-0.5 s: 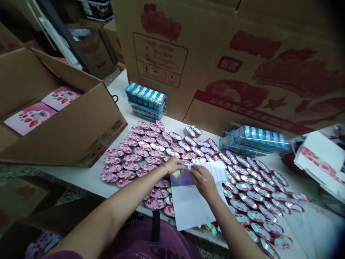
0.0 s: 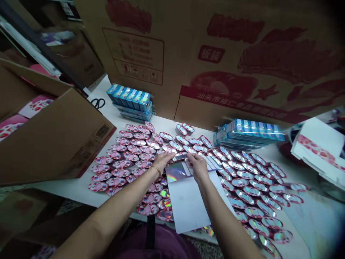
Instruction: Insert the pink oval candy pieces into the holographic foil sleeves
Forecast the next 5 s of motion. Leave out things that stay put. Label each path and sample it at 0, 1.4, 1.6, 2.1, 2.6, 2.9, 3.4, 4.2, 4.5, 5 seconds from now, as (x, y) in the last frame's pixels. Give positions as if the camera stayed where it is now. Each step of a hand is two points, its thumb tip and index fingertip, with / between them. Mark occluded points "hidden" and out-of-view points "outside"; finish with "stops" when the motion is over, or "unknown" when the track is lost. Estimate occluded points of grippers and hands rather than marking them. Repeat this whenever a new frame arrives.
white sheet with holographic foil strips: (195, 196) (199, 199) stops
small holographic foil strip: hidden hidden hidden hidden hidden (183, 162) (165, 151) (169, 149) (168, 149) hidden
left hand: (174, 153)/(175, 156) (181, 169)/(179, 166) (183, 166)/(182, 167) (184, 167)/(184, 168) (182, 165)/(183, 167) (174, 159)/(177, 162) (156, 148)/(161, 151) (165, 146)/(164, 148) (165, 146)/(164, 147) (175, 173)/(172, 169)
right hand: (188, 153)/(187, 155) (190, 166)/(187, 160) (188, 169)/(183, 162) (198, 170)/(193, 168) (193, 174)/(190, 174) (191, 162)/(191, 165) (171, 152)/(174, 157) (174, 150)/(175, 155) (174, 150)/(175, 153) (184, 164)/(182, 161)

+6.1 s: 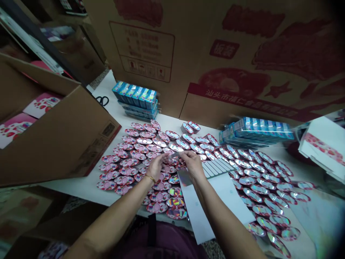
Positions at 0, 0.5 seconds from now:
small holographic foil strip: (174, 155) (168, 151)
left hand: (163, 154)/(170, 154) (163, 148)/(163, 145)

